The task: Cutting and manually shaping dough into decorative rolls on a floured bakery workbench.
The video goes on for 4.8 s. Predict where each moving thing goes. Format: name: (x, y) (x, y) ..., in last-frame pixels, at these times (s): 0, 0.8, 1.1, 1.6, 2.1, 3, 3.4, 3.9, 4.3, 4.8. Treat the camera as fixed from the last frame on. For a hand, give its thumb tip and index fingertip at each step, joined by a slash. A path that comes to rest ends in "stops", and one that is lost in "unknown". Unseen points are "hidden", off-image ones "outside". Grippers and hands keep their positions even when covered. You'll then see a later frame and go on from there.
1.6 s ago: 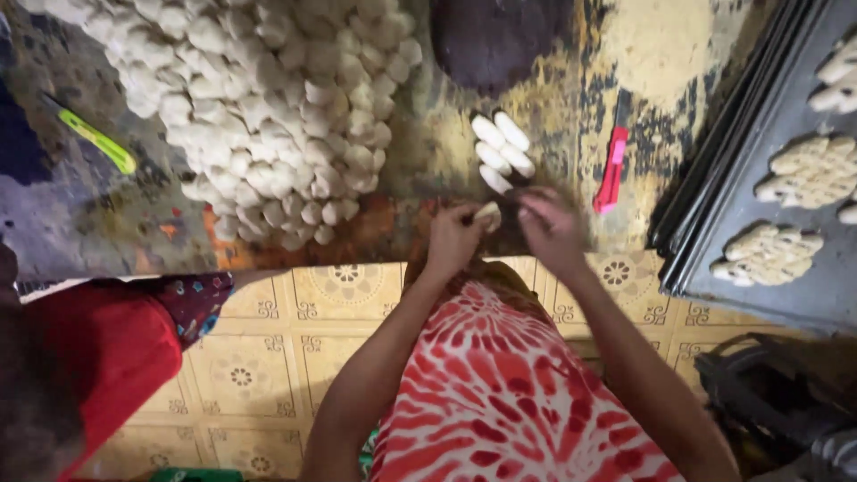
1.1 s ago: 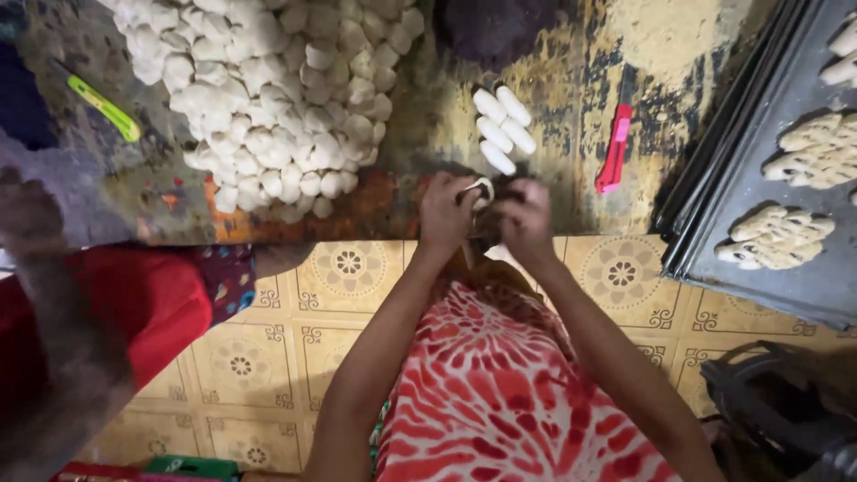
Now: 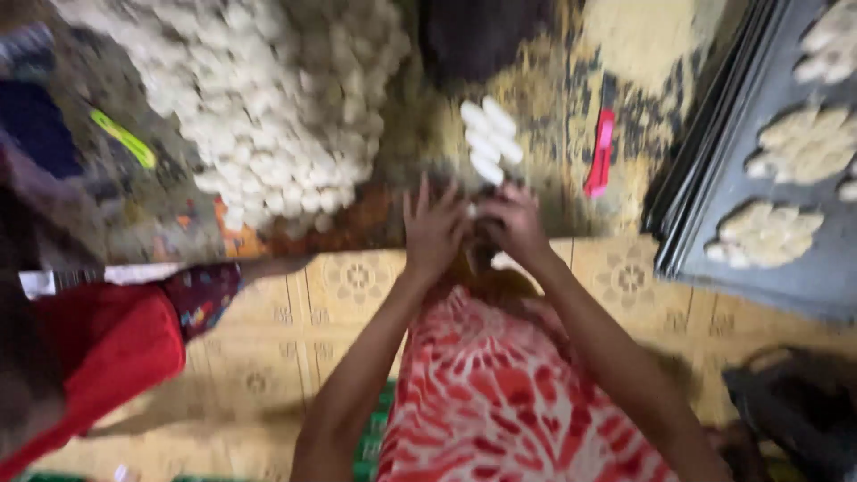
pink utility knife: (601, 147) (601, 147) (601, 147) (603, 130) (529, 172) (522, 204) (525, 214) (515, 220) (505, 208) hidden
small white dough roll: (471, 212) (466, 214) (514, 171) stops
left hand: (471, 219)/(470, 201) (469, 227)/(468, 203) (485, 187)/(493, 168) (501, 167)/(497, 127) (508, 144)/(504, 106) (501, 144)/(501, 116) (501, 152)/(502, 121) (496, 158)/(497, 131) (480, 145)/(478, 116) (477, 151)/(477, 123)
right hand: (479, 220)/(475, 210) (475, 223)/(474, 212) (519, 184)/(523, 179) (592, 145)/(611, 140) (514, 174)/(524, 152) (508, 198)/(508, 164) (509, 202)/(510, 168) (501, 204)/(502, 175) (492, 197)/(491, 163) (481, 172)/(480, 133)

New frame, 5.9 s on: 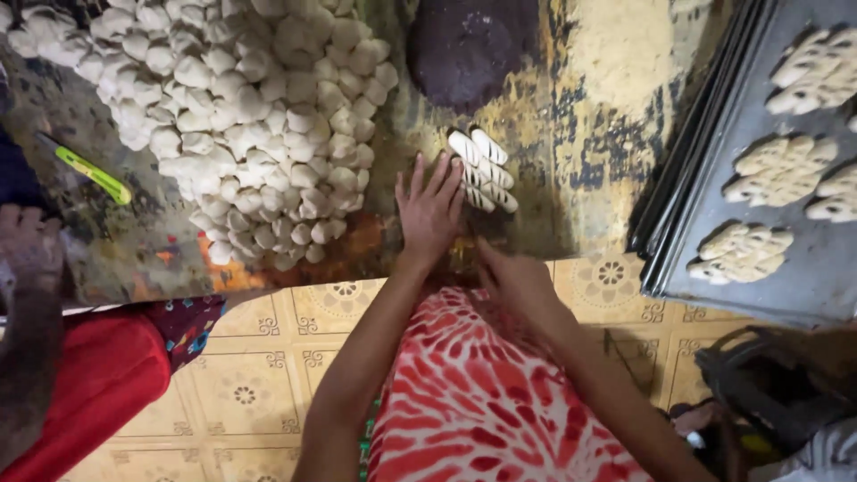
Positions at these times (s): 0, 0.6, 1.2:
cluster of white dough rolls: (482, 170) (481, 177) (552, 168)
left hand: (462, 189)/(460, 162) (470, 186)/(488, 130) (538, 165)/(544, 151)
right hand: (475, 273)/(469, 239) (472, 225)/(511, 154) (537, 205)/(558, 169)

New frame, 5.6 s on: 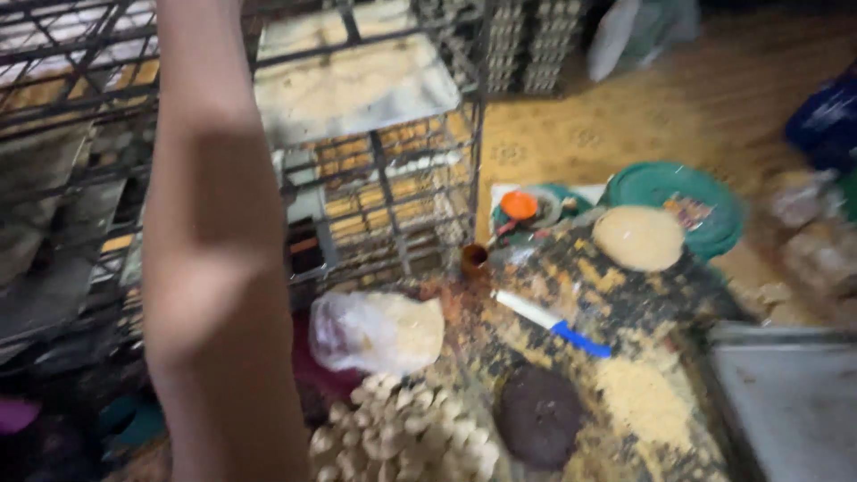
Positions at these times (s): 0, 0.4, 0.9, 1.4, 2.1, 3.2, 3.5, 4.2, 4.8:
left hand: (319, 66)/(321, 62) (488, 388)/(487, 380) (495, 463)/(490, 446) outside outside outside outside outside outside
right hand: outside/(613, 450) outside outside (619, 477)/(613, 468) (577, 421)/(578, 414) outside outside outside outside

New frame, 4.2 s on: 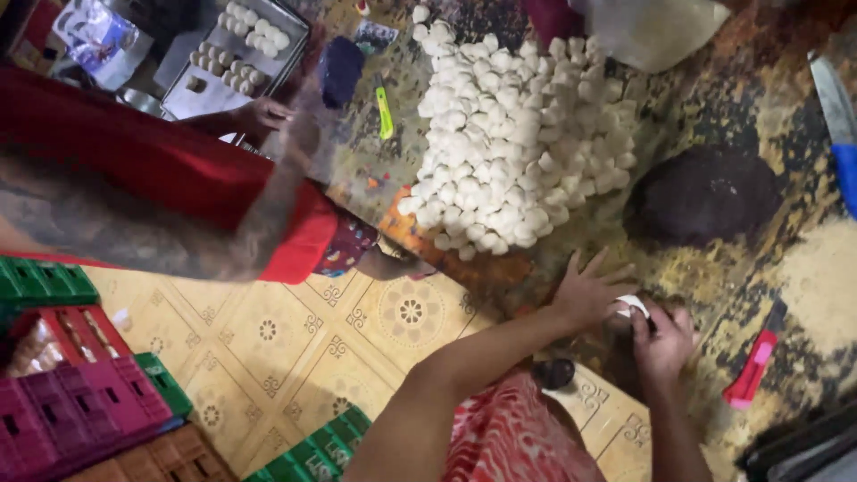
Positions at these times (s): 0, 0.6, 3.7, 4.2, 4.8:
small white dough roll: (632, 305) (626, 311) (643, 263) stops
left hand: (628, 309)/(638, 284) (620, 316)/(633, 299) (593, 266)/(609, 265) (590, 277)/(598, 275) (598, 261)/(601, 268)

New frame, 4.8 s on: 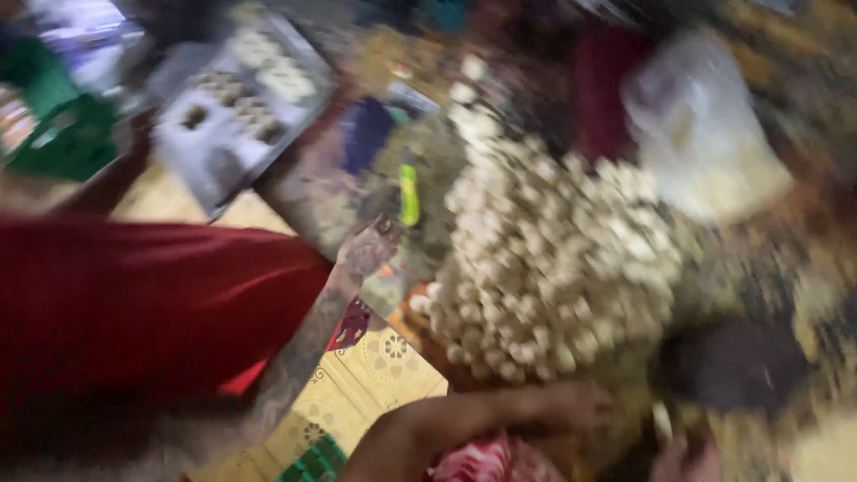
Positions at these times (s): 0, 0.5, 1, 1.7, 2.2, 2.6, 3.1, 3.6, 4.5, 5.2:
small white dough roll: hidden hidden (633, 336) (617, 462) (622, 449) (617, 440) (616, 464) (614, 452) (591, 456) (654, 422)
left hand: (617, 422)/(617, 421) (663, 301)/(676, 291) (638, 366)/(644, 354) (620, 478)/(624, 475) outside (613, 446)/(615, 440) (608, 472)/(617, 465) (609, 470)/(626, 450) (595, 479)/(611, 449) (598, 320)/(603, 310)
right hand: (684, 438)/(689, 418) (698, 456)/(720, 452) (711, 418)/(741, 411) (709, 459)/(703, 463) outside/(629, 471) (628, 476)/(635, 454) outside (615, 471)/(626, 452) outside/(610, 479) (721, 461)/(726, 458)

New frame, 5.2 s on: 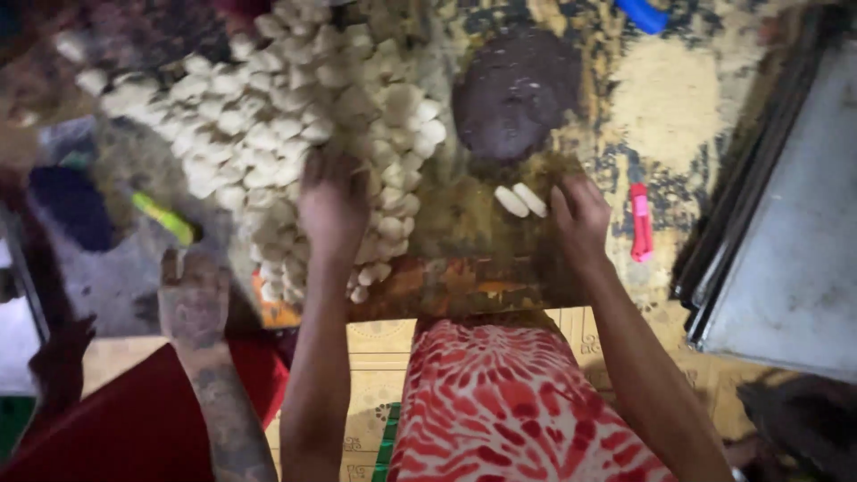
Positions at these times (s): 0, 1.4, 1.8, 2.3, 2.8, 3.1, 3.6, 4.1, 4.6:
small white dough roll: hidden (514, 252) (520, 255) (516, 255) (516, 263) (516, 264) (505, 273) (511, 227) (511, 227)
left hand: (366, 176)/(359, 165) (512, 253)/(507, 241) (531, 266)/(526, 255) (511, 268)/(504, 246) (509, 280)/(510, 265) (510, 280)/(512, 259) (504, 288)/(495, 259) (398, 219)/(394, 195) (473, 290)/(468, 271)
right hand: (554, 188)/(555, 182) (541, 276)/(529, 271) (520, 262)/(523, 248) (520, 268)/(527, 246) (527, 272)/(529, 261) (526, 273)/(523, 258) (515, 282)/(514, 277) (534, 244)/(542, 234) (526, 162)/(531, 149)

